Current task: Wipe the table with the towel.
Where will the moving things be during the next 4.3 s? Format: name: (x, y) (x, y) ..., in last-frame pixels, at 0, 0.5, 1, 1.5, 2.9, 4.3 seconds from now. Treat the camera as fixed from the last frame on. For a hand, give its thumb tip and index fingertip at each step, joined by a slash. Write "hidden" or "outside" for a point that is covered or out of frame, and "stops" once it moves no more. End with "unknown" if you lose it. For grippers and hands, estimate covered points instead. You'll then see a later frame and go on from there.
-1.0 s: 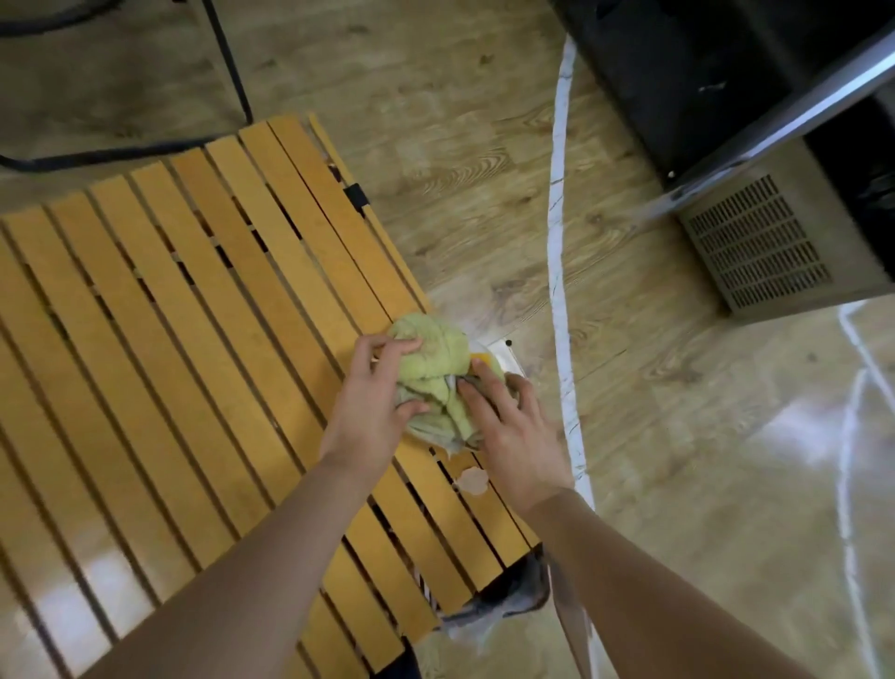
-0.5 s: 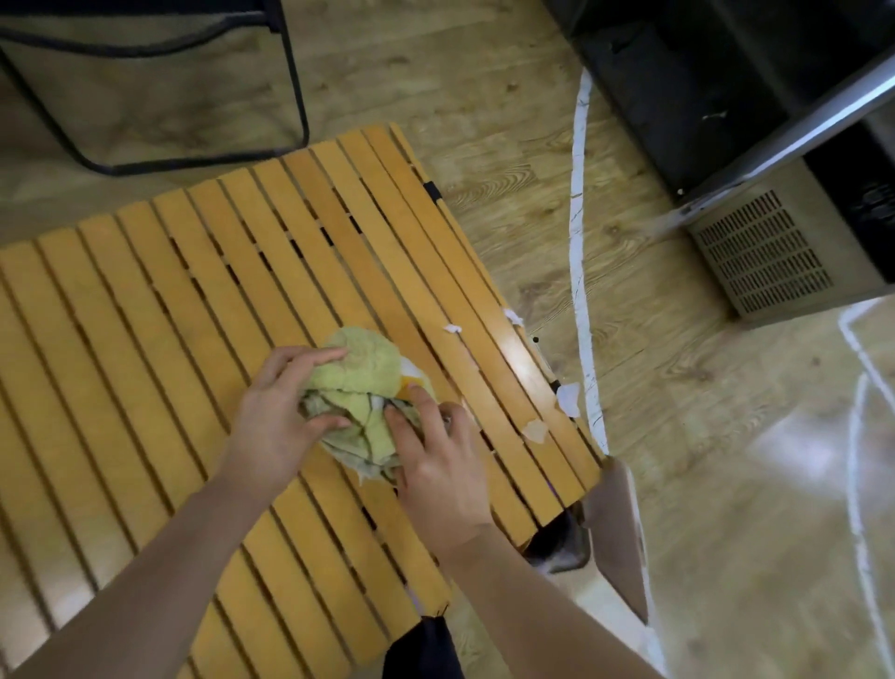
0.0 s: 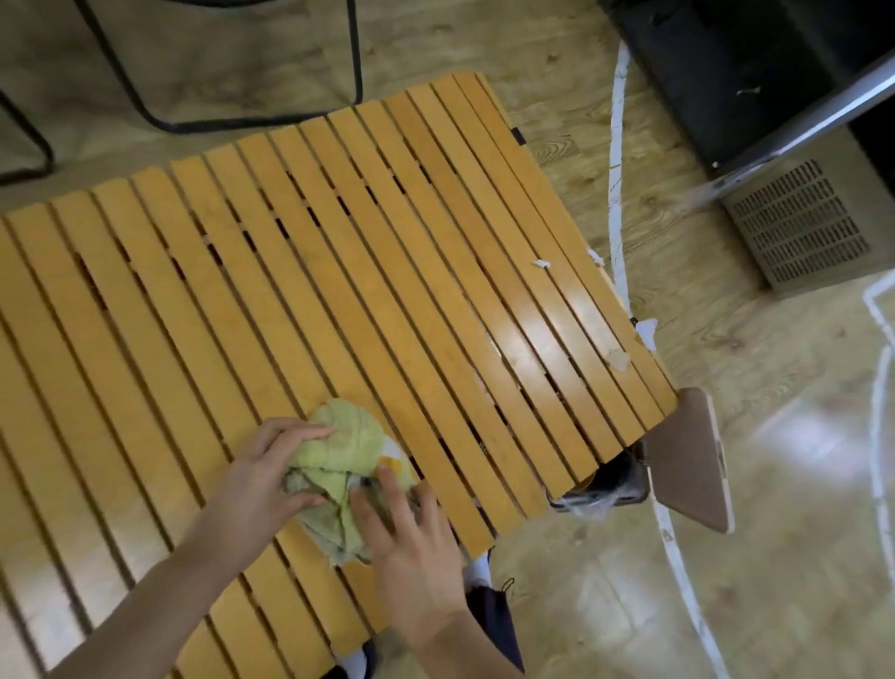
light green patterned towel: (344, 476) (450, 431) (613, 319) (597, 250) (501, 328) outside
left hand: (325, 501)/(332, 431) (439, 459)/(436, 405) (614, 337)/(598, 296) (586, 256)/(593, 209) (488, 346)/(473, 313) outside
right hand: (381, 547)/(357, 497) (499, 490)/(471, 438) (657, 356)/(631, 316) (633, 298)/(623, 268) (543, 370)/(531, 309) (158, 633)/(58, 631)

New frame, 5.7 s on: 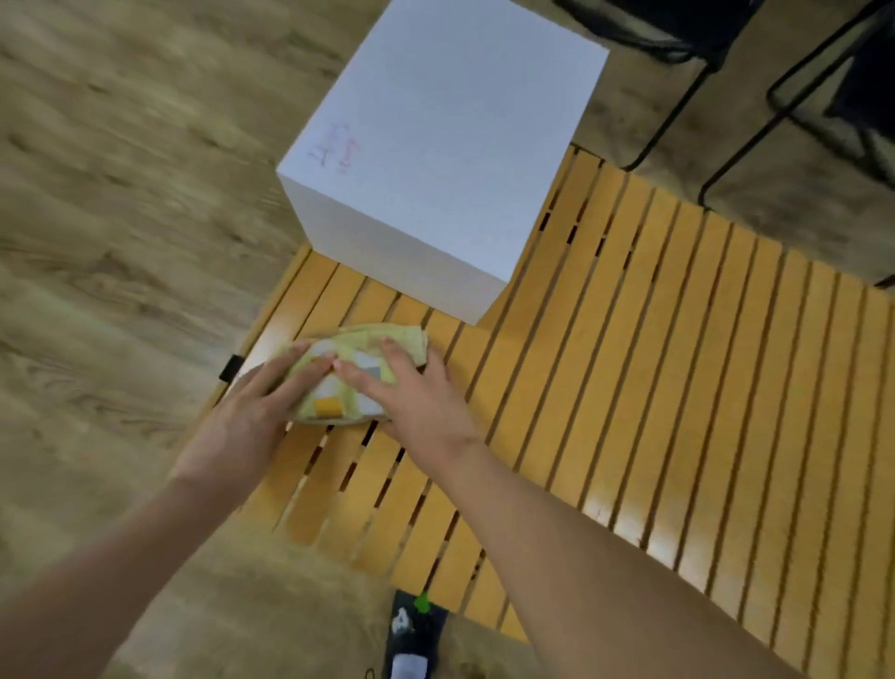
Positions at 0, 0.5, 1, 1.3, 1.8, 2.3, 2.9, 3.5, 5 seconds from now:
light green patterned towel: (354, 374) (598, 438) outside outside outside (737, 565) (728, 431) outside (733, 586)
left hand: (278, 426)/(326, 354) (532, 486)/(603, 419) (837, 413)/outside outside (822, 609)/outside (632, 566)/(769, 549) (636, 470)/(714, 413) outside (689, 632)/(720, 551)
right hand: (402, 407)/(340, 355) (649, 489)/(604, 427) outside outside outside (757, 641)/(750, 555) (787, 478)/(762, 420) outside (792, 637)/(778, 549)

